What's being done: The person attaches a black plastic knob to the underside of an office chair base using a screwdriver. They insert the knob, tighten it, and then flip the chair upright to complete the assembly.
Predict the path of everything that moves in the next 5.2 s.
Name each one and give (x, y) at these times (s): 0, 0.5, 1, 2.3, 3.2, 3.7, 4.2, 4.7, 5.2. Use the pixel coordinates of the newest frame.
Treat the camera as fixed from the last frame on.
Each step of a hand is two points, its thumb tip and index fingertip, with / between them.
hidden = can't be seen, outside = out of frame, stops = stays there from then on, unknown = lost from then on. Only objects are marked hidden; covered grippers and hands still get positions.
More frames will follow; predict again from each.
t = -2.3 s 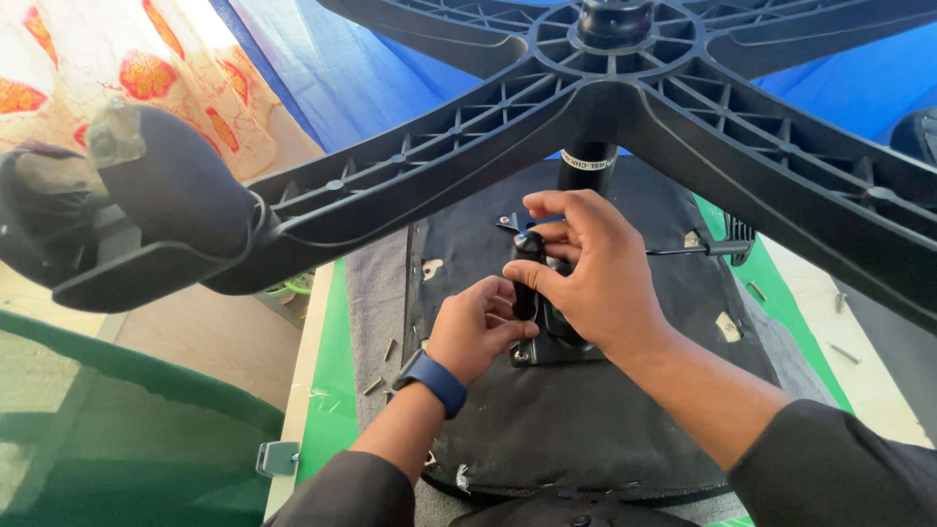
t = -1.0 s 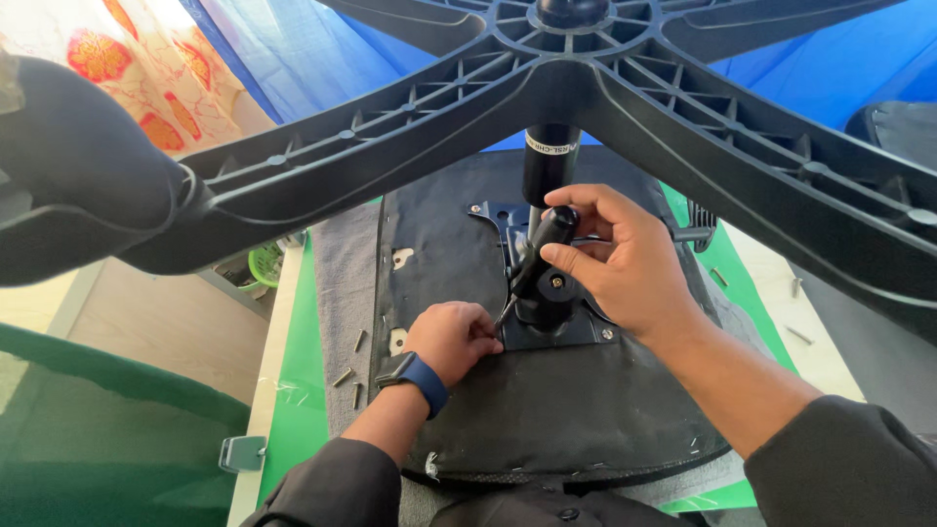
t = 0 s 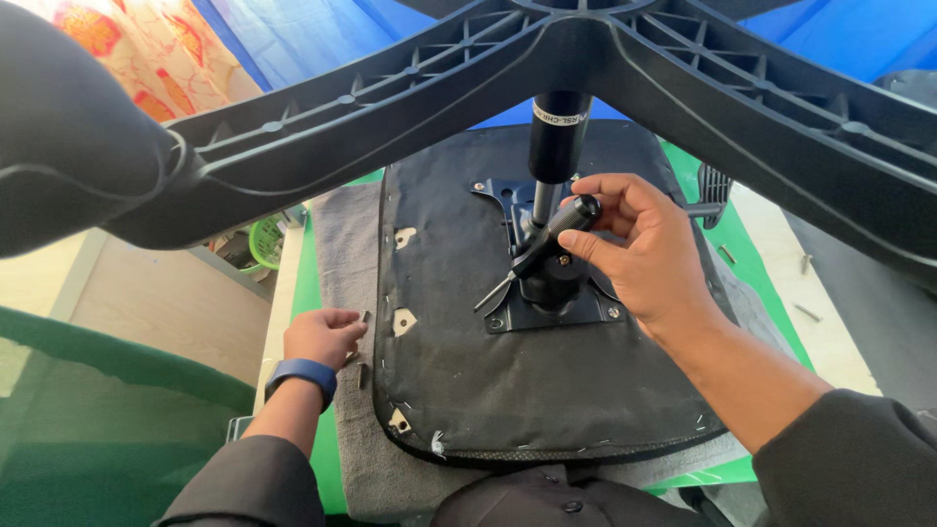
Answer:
black-handled screwdriver: (539, 250) (575, 255) (624, 292) (664, 280) (647, 285) (652, 262) (642, 252) (635, 256) (631, 254)
black five-legged chair base: (580, 12) (580, 12) (580, 12) (559, 15) (540, 76) stops
left hand: (361, 325)/(355, 315) (366, 312)/(368, 304) (543, 285)/(539, 260) (628, 228)/(723, 160) (540, 269)/(550, 263) (516, 338)/(524, 334) (549, 353)/(558, 348) stops
right hand: (564, 238)/(574, 197) (608, 243)/(621, 191) (649, 276)/(662, 230) (681, 269)/(689, 221) (660, 266)/(658, 215) (676, 240)/(672, 190) (665, 237)/(663, 183) (656, 240)/(653, 189) (654, 240)/(644, 192)

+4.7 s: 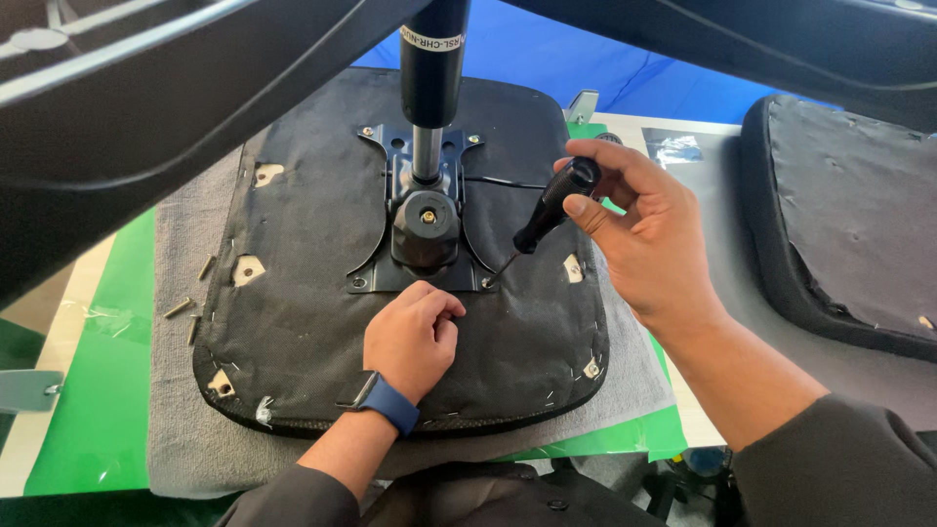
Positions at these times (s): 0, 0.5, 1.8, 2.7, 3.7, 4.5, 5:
silver screw: (486, 283) (486, 283) (506, 298) stops
left hand: (446, 316)/(456, 312) (446, 317)/(457, 313) (541, 260)/(539, 232) (540, 260)/(518, 216) (541, 254)/(527, 215) (539, 264)/(522, 226) (538, 256)/(514, 226)
right hand: (564, 206)/(568, 149) (562, 205)/(559, 150) (584, 233)/(540, 173) (548, 208)/(536, 146) (561, 190)/(557, 152) (546, 195)/(546, 156) (552, 181)/(562, 145)

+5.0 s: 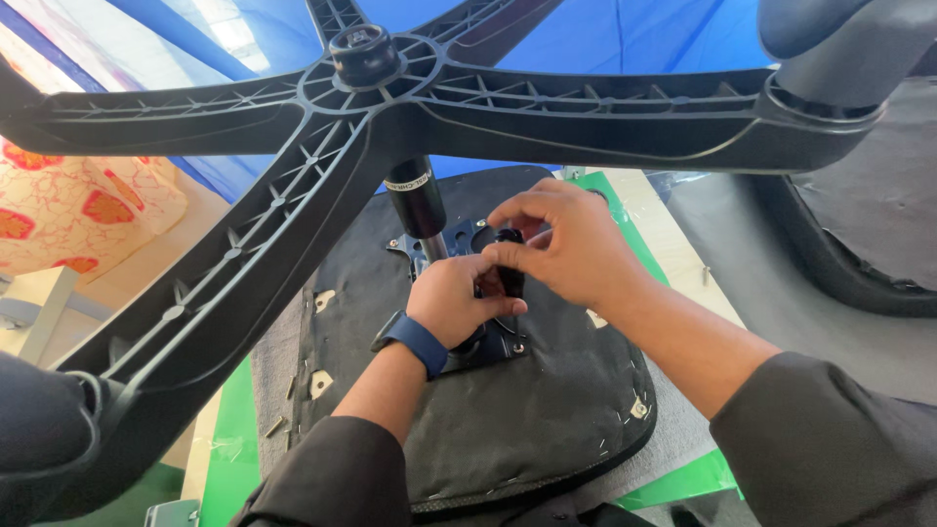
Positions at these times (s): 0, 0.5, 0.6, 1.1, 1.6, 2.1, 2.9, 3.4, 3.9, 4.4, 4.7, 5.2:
left hand: (521, 310)/(498, 290) (514, 312)/(506, 289) (514, 313)/(501, 290) (518, 320)/(500, 286) (526, 316)/(512, 274) (518, 311)/(514, 287) (515, 308)/(508, 279) (516, 306)/(505, 284) (516, 306)/(509, 276) (517, 311)/(508, 281) (519, 315)/(500, 289) (515, 312)/(506, 291)
right hand: (493, 253)/(496, 222) (495, 254)/(492, 228) (498, 252)/(493, 228) (502, 252)/(497, 226) (498, 264)/(494, 223) (508, 262)/(495, 234) (515, 260)/(506, 224) (502, 259)/(494, 230) (510, 256)/(498, 233) (502, 256)/(501, 217) (501, 261)/(493, 233) (507, 255)/(490, 230)

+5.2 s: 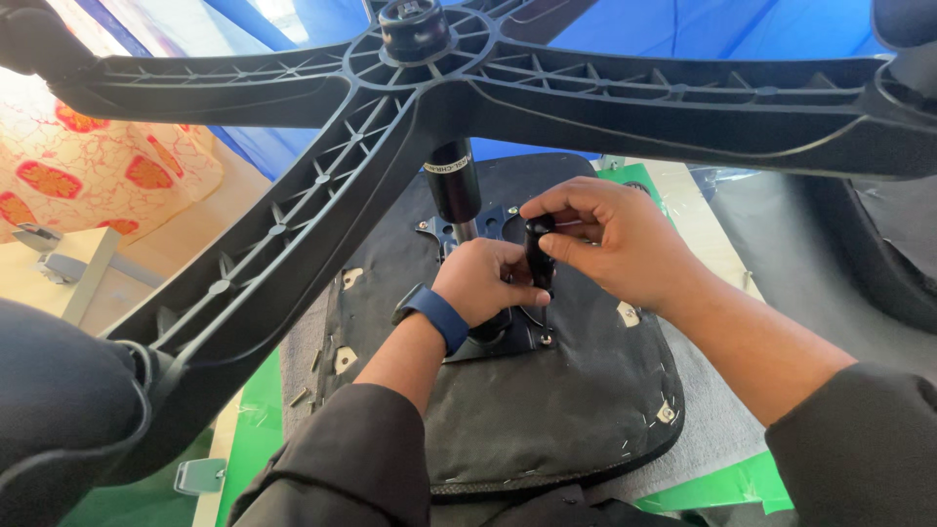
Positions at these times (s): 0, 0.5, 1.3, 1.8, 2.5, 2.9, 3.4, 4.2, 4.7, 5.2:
left hand: (545, 301)/(536, 279) (550, 308)/(542, 282) (565, 319)/(529, 305) (556, 299)/(545, 273) (564, 313)/(523, 299) (550, 309)/(531, 279) (554, 306)/(535, 281) (546, 301)/(541, 276) (551, 313)/(529, 276) (550, 309)/(533, 281)
right hand: (543, 243)/(527, 215) (531, 255)/(532, 233) (527, 285)/(516, 243) (568, 245)/(549, 224) (526, 263)/(514, 228) (528, 250)/(519, 224) (543, 241)/(532, 235) (542, 244)/(539, 210) (537, 253)/(522, 223) (542, 249)/(525, 217)

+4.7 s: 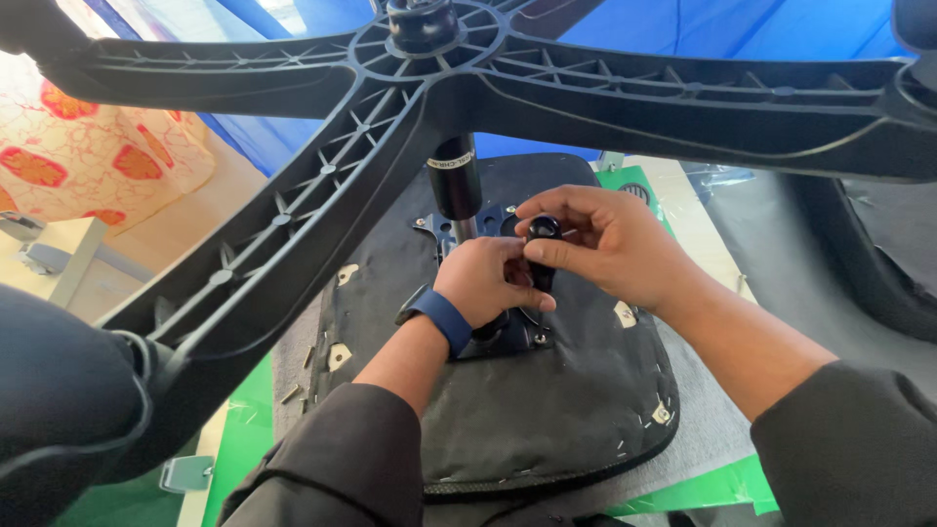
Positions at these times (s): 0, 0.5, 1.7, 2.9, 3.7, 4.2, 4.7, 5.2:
right hand: (537, 249)/(522, 218) (542, 245)/(525, 212) (539, 245)/(513, 213) (550, 246)/(516, 213) (556, 241)/(518, 219) (556, 247)/(519, 210) (539, 250)/(527, 214) (527, 249)/(524, 200)

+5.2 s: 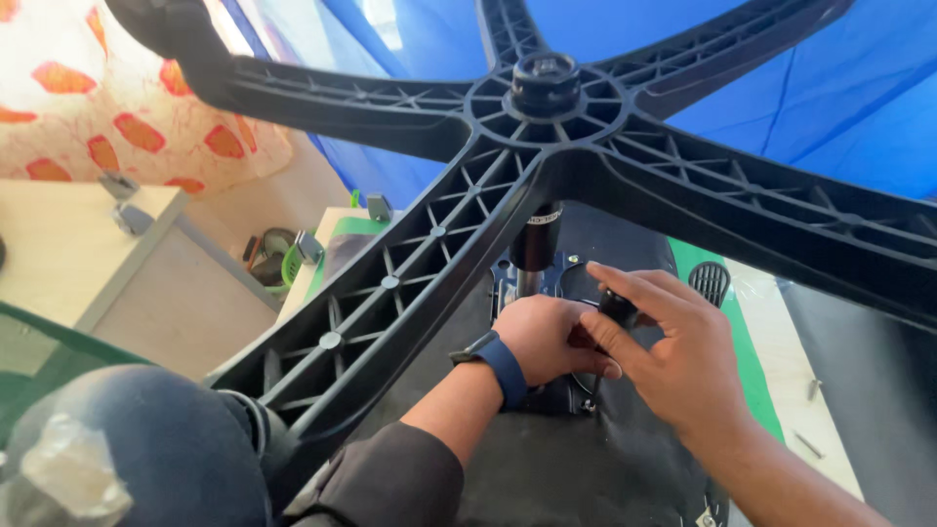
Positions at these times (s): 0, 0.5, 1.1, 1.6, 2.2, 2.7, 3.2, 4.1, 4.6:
black-handled screwdriver: (608, 334) (603, 343) (595, 350) (606, 340) (649, 325) (644, 325) (662, 326) (654, 327) (649, 342)
left hand: (617, 376)/(596, 348) (599, 379)/(602, 349) (606, 384)/(586, 354) (596, 364)/(586, 344) (593, 413)/(599, 368) (587, 402)/(585, 372) (597, 383)/(596, 386) (607, 411)/(612, 402) (522, 283)/(516, 271)
right hand: (593, 322)/(599, 271) (601, 313)/(604, 283) (588, 333)/(584, 293) (607, 327)/(596, 284) (656, 315)/(653, 268) (657, 319)/(654, 273) (679, 315)/(681, 267) (668, 319)/(666, 274) (643, 345)/(657, 304)

